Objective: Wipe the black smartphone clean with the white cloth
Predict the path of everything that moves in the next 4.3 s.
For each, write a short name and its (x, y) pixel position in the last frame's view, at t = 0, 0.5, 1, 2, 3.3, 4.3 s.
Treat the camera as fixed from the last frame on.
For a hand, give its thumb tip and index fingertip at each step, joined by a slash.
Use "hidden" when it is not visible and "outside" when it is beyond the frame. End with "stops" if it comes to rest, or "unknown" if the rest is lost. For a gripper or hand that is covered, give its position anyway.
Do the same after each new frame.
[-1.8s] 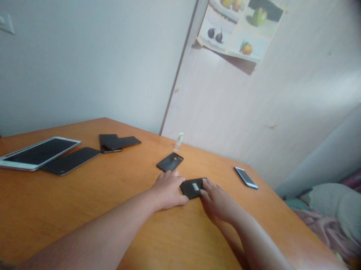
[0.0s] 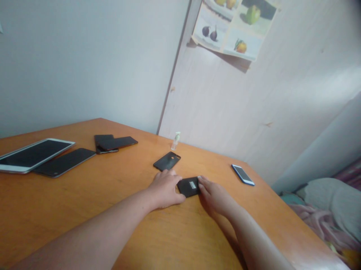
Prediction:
left hand: (184, 198)/(183, 185) (184, 199)/(182, 184) (183, 198)/(183, 175) (182, 196)/(183, 181) stops
right hand: (199, 186)/(197, 179) (198, 180)/(196, 175) (197, 190)/(190, 184) (207, 185)/(203, 185) (205, 184)/(204, 185) (208, 181)/(205, 184)

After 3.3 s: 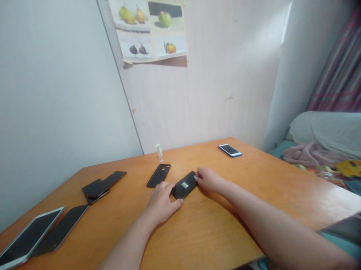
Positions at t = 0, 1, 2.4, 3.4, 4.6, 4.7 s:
small white cloth: (196, 178) (198, 175) hidden hidden hidden (190, 190)
right hand: (197, 179)/(197, 180) (199, 175)/(199, 178) (189, 182)/(187, 176) (190, 183)/(189, 176) (188, 205)/(181, 196) (192, 194)/(187, 188)

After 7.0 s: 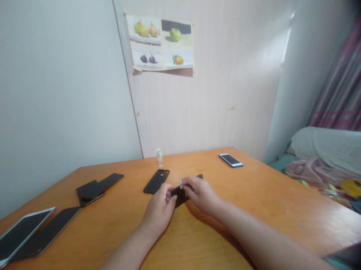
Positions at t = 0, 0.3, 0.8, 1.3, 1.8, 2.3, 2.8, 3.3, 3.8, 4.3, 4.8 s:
small white cloth: (182, 184) (193, 176) (191, 177) (187, 181) (192, 176) (196, 173) (194, 179) (194, 185) (189, 181) (185, 183) (185, 185)
right hand: (187, 186)/(182, 187) (197, 177)/(193, 177) (194, 178)/(190, 179) (190, 182)/(187, 184) (195, 177)/(192, 178) (199, 175)/(198, 175) (197, 180)/(197, 182) (196, 185)/(197, 187) (193, 183)/(193, 184) (191, 186)/(190, 187) (187, 190)/(191, 192)

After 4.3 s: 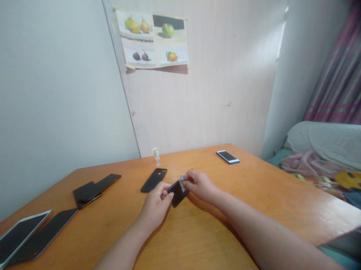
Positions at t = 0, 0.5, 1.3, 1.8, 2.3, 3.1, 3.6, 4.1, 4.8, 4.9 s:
black smartphone with white sticker: (180, 190) (181, 188) (181, 190) (181, 188) (179, 188) (184, 182) (184, 181) (182, 187) (182, 191) (181, 193)
small white cloth: (182, 181) (182, 183) (185, 174) (184, 183) (184, 183) (174, 192) (173, 190) (176, 187) (189, 176) (180, 185)
right hand: (188, 184)/(187, 185) (184, 188)/(188, 190) (185, 181)/(188, 180) (186, 186)/(190, 189) (184, 186)/(188, 188) (178, 195)/(177, 196) (178, 193)/(177, 192) (181, 190)/(179, 189) (190, 178)/(190, 178) (184, 187)/(182, 187)

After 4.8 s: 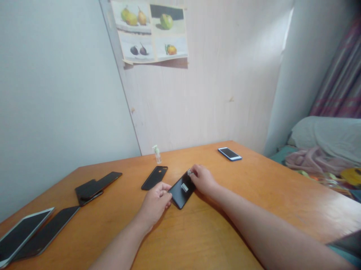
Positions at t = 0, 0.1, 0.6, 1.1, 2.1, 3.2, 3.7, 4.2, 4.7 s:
small white cloth: (190, 173) (180, 182) (181, 188) (181, 194) (178, 193) (178, 189) (192, 177) (192, 179) hidden
left hand: (174, 195)/(174, 193) (173, 194)/(173, 193) (171, 194)/(172, 192) (172, 194)/(171, 191) (172, 195)/(171, 192) (172, 195)/(172, 192) (173, 191)/(171, 190) (177, 206)/(171, 196) (178, 195)/(173, 195)
right hand: (191, 176)/(190, 176) (185, 184)/(182, 184) (187, 191)/(185, 190) (187, 197)/(185, 197) (184, 196)/(181, 196) (182, 190)/(179, 189) (193, 177)/(195, 179) (194, 181)/(194, 182) (191, 182)/(191, 181)

